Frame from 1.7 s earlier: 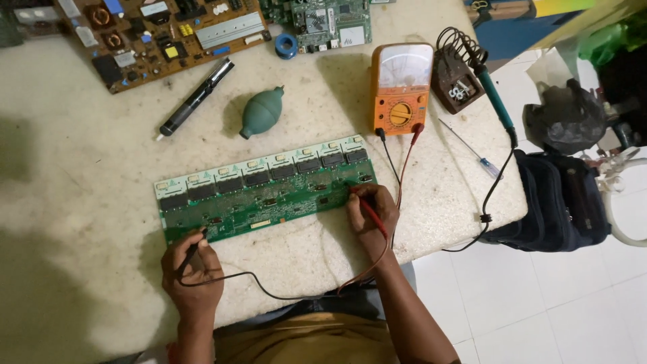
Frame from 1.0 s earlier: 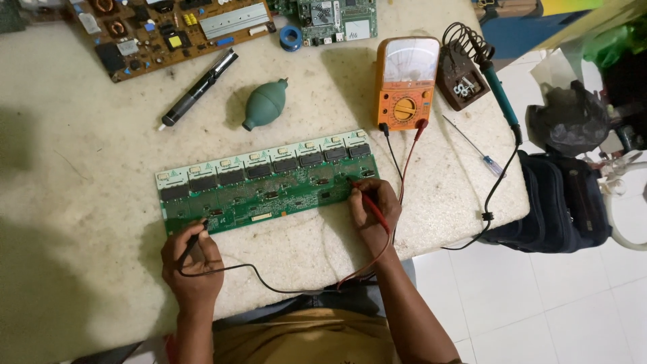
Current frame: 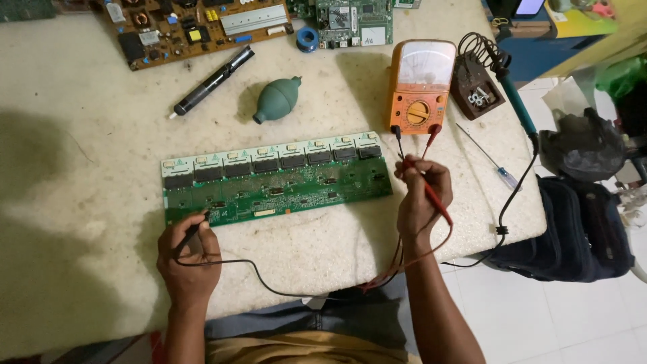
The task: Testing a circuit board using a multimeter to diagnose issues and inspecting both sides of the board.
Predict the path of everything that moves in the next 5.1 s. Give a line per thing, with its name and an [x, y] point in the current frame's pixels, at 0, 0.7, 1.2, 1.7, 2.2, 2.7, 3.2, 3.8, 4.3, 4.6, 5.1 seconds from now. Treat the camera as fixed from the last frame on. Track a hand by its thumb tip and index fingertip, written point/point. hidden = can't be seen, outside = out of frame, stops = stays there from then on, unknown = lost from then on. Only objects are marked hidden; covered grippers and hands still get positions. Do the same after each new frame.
red multimeter probe: [432, 195] [446, 183] [381, 189] [407, 186] [402, 190] [401, 189] [396, 184] stops
black multimeter probe: [189, 235] [187, 234] [171, 211] [141, 214] [140, 210] [140, 206] [144, 201] stops
left hand: [203, 225]/[200, 219] [203, 224]/[198, 216] [167, 201]/[171, 190] [141, 198]/[149, 191] [138, 194]/[148, 188] [139, 189]/[150, 185] [144, 182]/[152, 177] stops
right hand: [412, 170]/[416, 166] [436, 169]/[444, 169] [365, 165]/[381, 153] [384, 163]/[405, 152] [383, 161]/[404, 146] [377, 161]/[395, 145] [376, 160]/[396, 140] [381, 161]/[399, 141] stops

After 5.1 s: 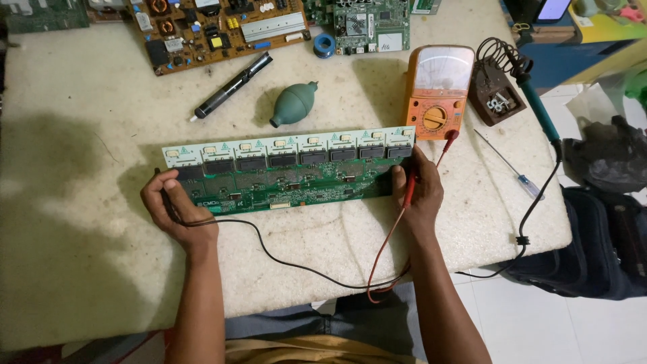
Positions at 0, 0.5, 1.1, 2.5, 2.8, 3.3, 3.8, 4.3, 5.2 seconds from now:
long green circuit board: [292, 173] [291, 172] [291, 173] [306, 118] [331, 81] [313, 98] [307, 99] stops
red multimeter probe: [409, 188] [409, 188] [410, 188] [413, 180] [407, 173] [387, 170] stops
black multimeter probe: [167, 199] [165, 198] [166, 198] outside [106, 87] [262, 156] [259, 163] stops
left hand: [164, 180]/[172, 176] [166, 180]/[175, 178] [164, 180]/[172, 177] outside outside [292, 147]/[291, 138] [285, 155]/[287, 145] [290, 151]/[291, 148] [290, 153]/[291, 147]
right hand: [398, 167]/[414, 147] [397, 167]/[413, 146] [400, 168]/[415, 148] [377, 154]/[372, 164] [377, 136]/[369, 131] [358, 139]/[354, 127] [357, 148]/[349, 132] stops

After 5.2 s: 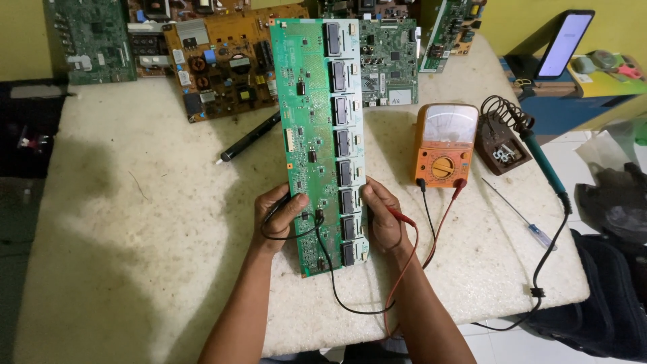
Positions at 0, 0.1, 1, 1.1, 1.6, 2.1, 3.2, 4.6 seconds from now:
long green circuit board: [322, 151] [323, 151] [324, 154] [324, 154] [324, 154] [330, 166] [329, 163] [330, 154]
left hand: [306, 197]/[307, 191] [305, 198]/[306, 193] [314, 213]/[309, 208] [314, 213]/[308, 208] [314, 212]/[310, 204] [312, 203]/[305, 205] [307, 200]/[306, 199] [309, 201]/[309, 199]

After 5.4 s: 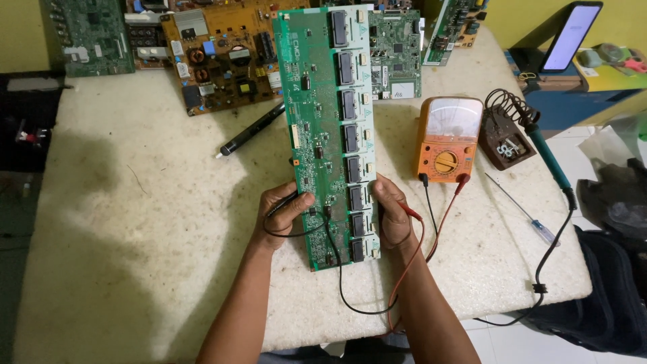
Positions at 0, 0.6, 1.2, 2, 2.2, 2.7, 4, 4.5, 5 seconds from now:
long green circuit board: [332, 145] [331, 145] [340, 184] [294, 220] [256, 239] [263, 251] [274, 248] stops
red multimeter probe: [407, 209] [407, 210] [416, 209] [375, 216] [327, 211] [307, 206] [433, 260] [430, 272] [425, 278]
black multimeter probe: [282, 201] [282, 202] [291, 190] outside outside [250, 356] [148, 294] [305, 280] [325, 275]
left hand: [311, 195]/[310, 198] [311, 196]/[310, 198] [310, 202]/[308, 201] [235, 356]/[256, 336] [239, 362]/[266, 331] [269, 337]/[277, 314] [157, 284]/[161, 266] [323, 271]/[328, 250] [344, 271]/[345, 256]
right hand: [377, 188]/[368, 169] [377, 189]/[369, 172] [381, 188]/[367, 166] [328, 203]/[341, 222] [284, 215]/[302, 231] [279, 214]/[270, 204] [383, 293]/[391, 261] [408, 262]/[423, 258] [402, 266]/[411, 265]

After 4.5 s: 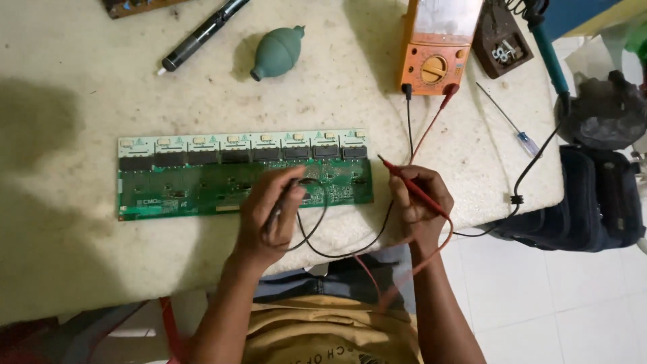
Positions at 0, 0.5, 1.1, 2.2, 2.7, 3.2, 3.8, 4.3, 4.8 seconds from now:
red multimeter probe: [412, 187] [406, 194] stops
black multimeter probe: [280, 203] [302, 198] [303, 199] stops
left hand: [299, 193]/[303, 171] [322, 192]/[322, 176] [321, 190]/[324, 176] [328, 186]/[329, 172] [330, 188]/[334, 177] [328, 190]/[329, 176] [327, 189]/[334, 178] stops
right hand: [390, 179]/[405, 174] [383, 183]/[392, 182] [383, 182]/[390, 180] [380, 185]/[385, 186] [382, 187]/[387, 184] [384, 184]/[386, 188] [383, 188]/[388, 188] stops

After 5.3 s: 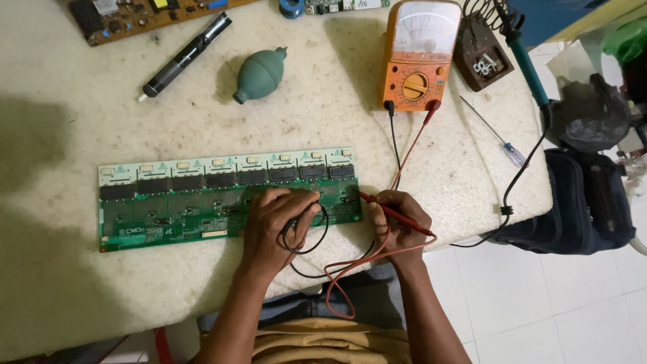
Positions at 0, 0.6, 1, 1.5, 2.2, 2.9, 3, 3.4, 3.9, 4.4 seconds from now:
black multimeter probe: [297, 217] [298, 216] [298, 215] [297, 217] [296, 217] [297, 215] [297, 215] [295, 217] [265, 221] [266, 221]
left hand: [316, 207]/[321, 197] [317, 211]/[318, 194] [315, 207]/[317, 193] [317, 210]/[318, 194] [316, 209]/[318, 195] [315, 207]/[317, 192] [316, 207]/[317, 193] [316, 208]/[318, 195] [286, 207]/[285, 197] [285, 206]/[284, 195]

